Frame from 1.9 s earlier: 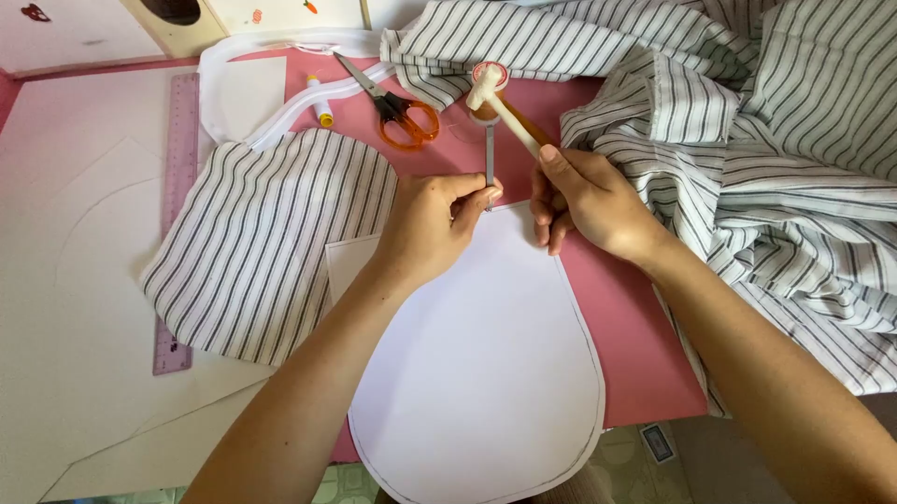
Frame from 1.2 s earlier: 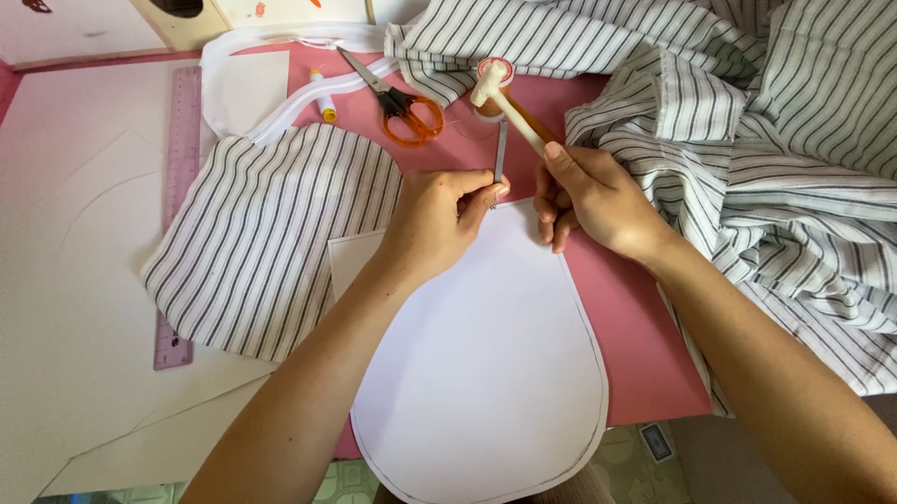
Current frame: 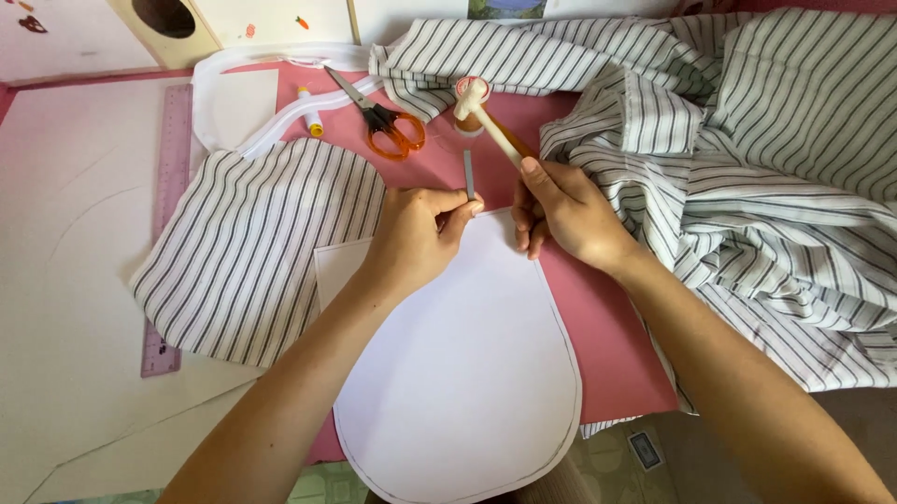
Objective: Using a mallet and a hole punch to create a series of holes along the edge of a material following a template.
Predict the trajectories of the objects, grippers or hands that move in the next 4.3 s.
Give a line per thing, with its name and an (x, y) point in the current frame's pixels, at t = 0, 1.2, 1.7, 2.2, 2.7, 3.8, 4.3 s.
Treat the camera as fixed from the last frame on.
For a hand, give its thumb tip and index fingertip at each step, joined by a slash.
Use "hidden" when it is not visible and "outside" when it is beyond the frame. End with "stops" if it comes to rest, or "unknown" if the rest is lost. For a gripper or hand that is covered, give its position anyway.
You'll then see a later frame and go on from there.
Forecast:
small wooden mallet: (499, 133) (535, 156) (502, 139) (496, 142) (495, 145) (553, 95) (530, 155)
right hand: (523, 162)/(512, 209) (590, 186)/(623, 223) (527, 161)/(528, 211) (522, 156)/(515, 210) (518, 160)/(513, 211) (593, 126)/(584, 190) (577, 169)/(602, 221)

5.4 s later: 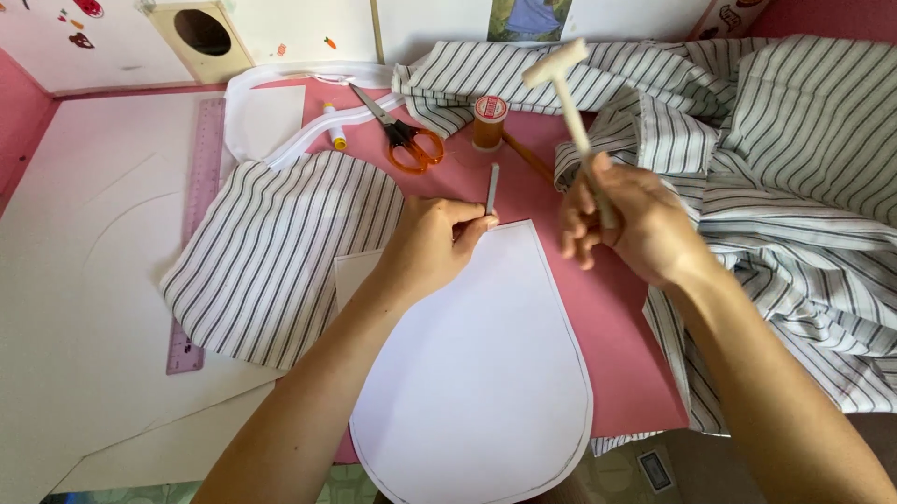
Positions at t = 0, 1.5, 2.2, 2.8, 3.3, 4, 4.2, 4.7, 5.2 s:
small wooden mallet: (573, 118) (512, 162) (512, 163) (511, 164) (511, 165) (634, 103) (609, 136) (576, 156) (528, 167)
left hand: (486, 219)/(492, 231) (483, 220)/(491, 227) (482, 215)/(487, 221) (481, 219)/(488, 219) (481, 220)/(493, 219) (488, 220)/(480, 237) (488, 219)/(486, 230) (489, 221)/(486, 231) (487, 220)/(466, 245)
right hand: (602, 153)/(586, 214) (537, 183)/(535, 235) (535, 184)/(532, 235) (535, 183)/(532, 236) (536, 183)/(533, 237) (672, 143)/(686, 207) (662, 173)/(677, 228) (643, 189)/(660, 238) (575, 190)/(589, 237)

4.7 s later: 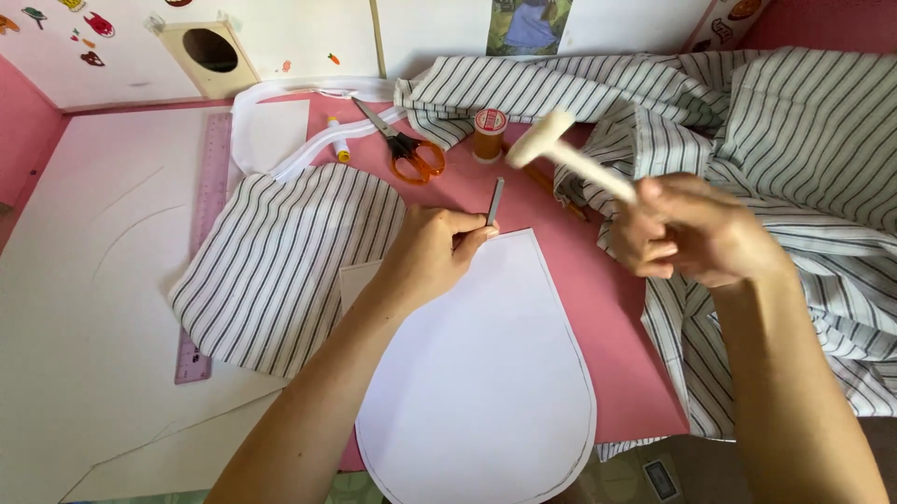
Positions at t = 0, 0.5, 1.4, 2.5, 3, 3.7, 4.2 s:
small wooden mallet: (580, 165) (533, 176) (506, 187) (504, 193) stops
metal hole punch: (495, 204) (495, 206) (473, 194) (491, 197) stops
left hand: (496, 228)/(492, 238) (493, 228)/(473, 252) (481, 219)/(478, 232) (483, 229)/(490, 232) stops
right hand: (646, 196)/(664, 243) (580, 198)/(594, 243) (534, 199)/(535, 246) (529, 202)/(529, 249) stops

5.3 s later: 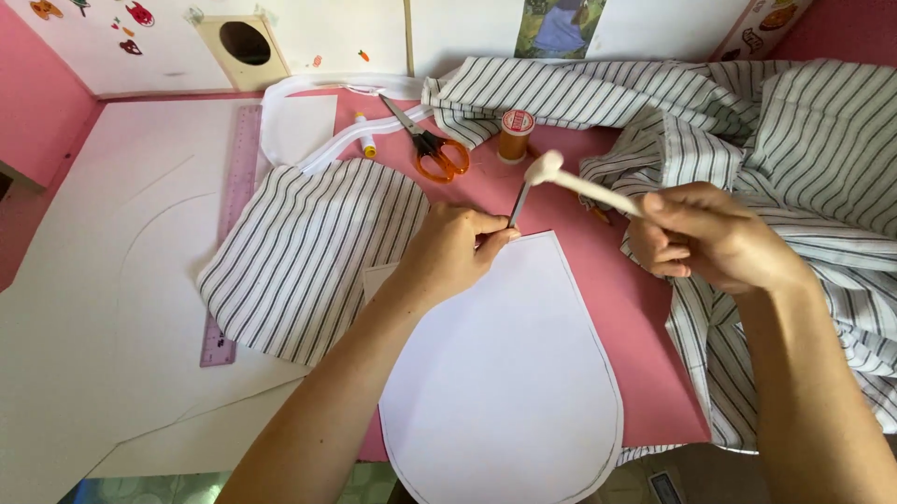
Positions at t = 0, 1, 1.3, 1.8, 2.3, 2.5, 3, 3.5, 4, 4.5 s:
small wooden mallet: (589, 189) (556, 188) (539, 198) (539, 200) (539, 199) (540, 199) (540, 200) (620, 143) (639, 151) (635, 156)
metal hole punch: (517, 209) (522, 211) (500, 203) (495, 196) (515, 201) (515, 202) (512, 203) (512, 207) (515, 211) (513, 215)
left hand: (516, 229)/(497, 247) (515, 234)/(484, 256) (505, 232)/(504, 243) (496, 223)/(496, 236) (506, 230)/(508, 240) (507, 231)/(508, 238) (503, 232)/(505, 240) (509, 232)/(474, 252) (511, 234)/(491, 253) (510, 237)/(490, 256)
right hand: (643, 207)/(667, 255) (589, 202)/(595, 247) (572, 207)/(579, 255) (572, 207)/(578, 254) (569, 207)/(572, 256) (570, 208)/(570, 256) (572, 207)/(572, 256) (645, 182)/(648, 233) (677, 184)/(692, 234) (673, 197)/(684, 246)

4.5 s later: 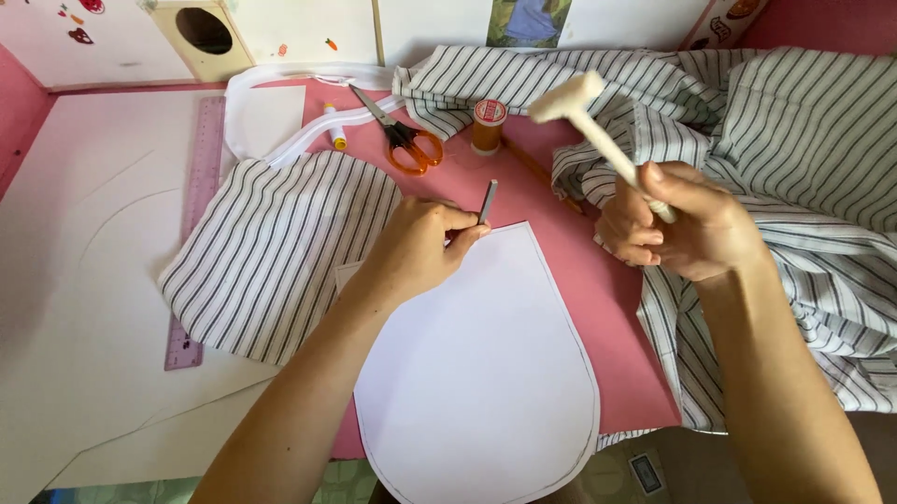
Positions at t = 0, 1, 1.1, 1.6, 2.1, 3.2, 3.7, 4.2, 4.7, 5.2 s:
small wooden mallet: (603, 141) (514, 184) (519, 171) (521, 167) (524, 163) (573, 152) (524, 169) stops
metal hole punch: (486, 204) (481, 195) (482, 194) (484, 199) (484, 201) (483, 202) (468, 203) (444, 204) (459, 202) (467, 200)
left hand: (484, 227)/(465, 246) (470, 223)/(470, 240) (472, 224)/(469, 244) (471, 225)/(466, 244) (472, 229)/(468, 242) (481, 226)/(447, 248) (469, 227)/(462, 241) (457, 228)/(464, 232) (464, 227)/(465, 234) (469, 226)/(461, 239)
right hand: (640, 182)/(652, 230) (544, 190)/(548, 241) (548, 184)/(547, 237) (553, 183)/(549, 236) (560, 182)/(555, 232) (617, 177)/(634, 228) (540, 182)/(552, 232) (542, 180)/(550, 235) (540, 183)/(541, 234) (538, 187)/(535, 234)

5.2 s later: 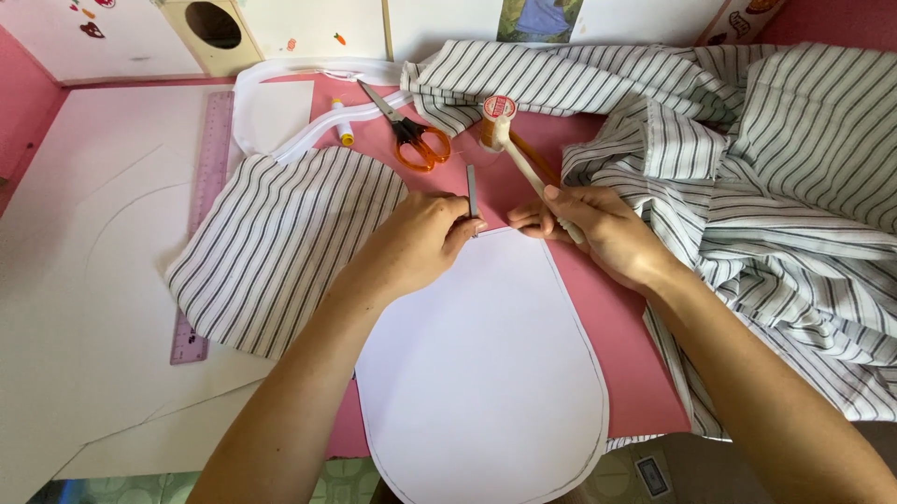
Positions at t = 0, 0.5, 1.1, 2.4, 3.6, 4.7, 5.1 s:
small wooden mallet: (527, 168) (528, 170) (527, 172) (523, 177) (602, 159) (527, 166) (529, 179)
metal hole punch: (472, 197) (482, 196) (484, 198) (487, 204) (485, 207) (515, 207) (483, 176)
left hand: (473, 224)/(466, 237) (476, 226)/(471, 237) (477, 226)/(472, 237) (475, 232)/(467, 243) (480, 232)/(444, 250) (488, 232)/(491, 237) (486, 208)/(488, 209)
right hand: (544, 185)/(541, 234) (545, 184)/(541, 234) (540, 184)/(537, 236) (541, 188)/(538, 240) (649, 192)/(656, 245) (561, 181)/(555, 233) (551, 186)/(548, 236)

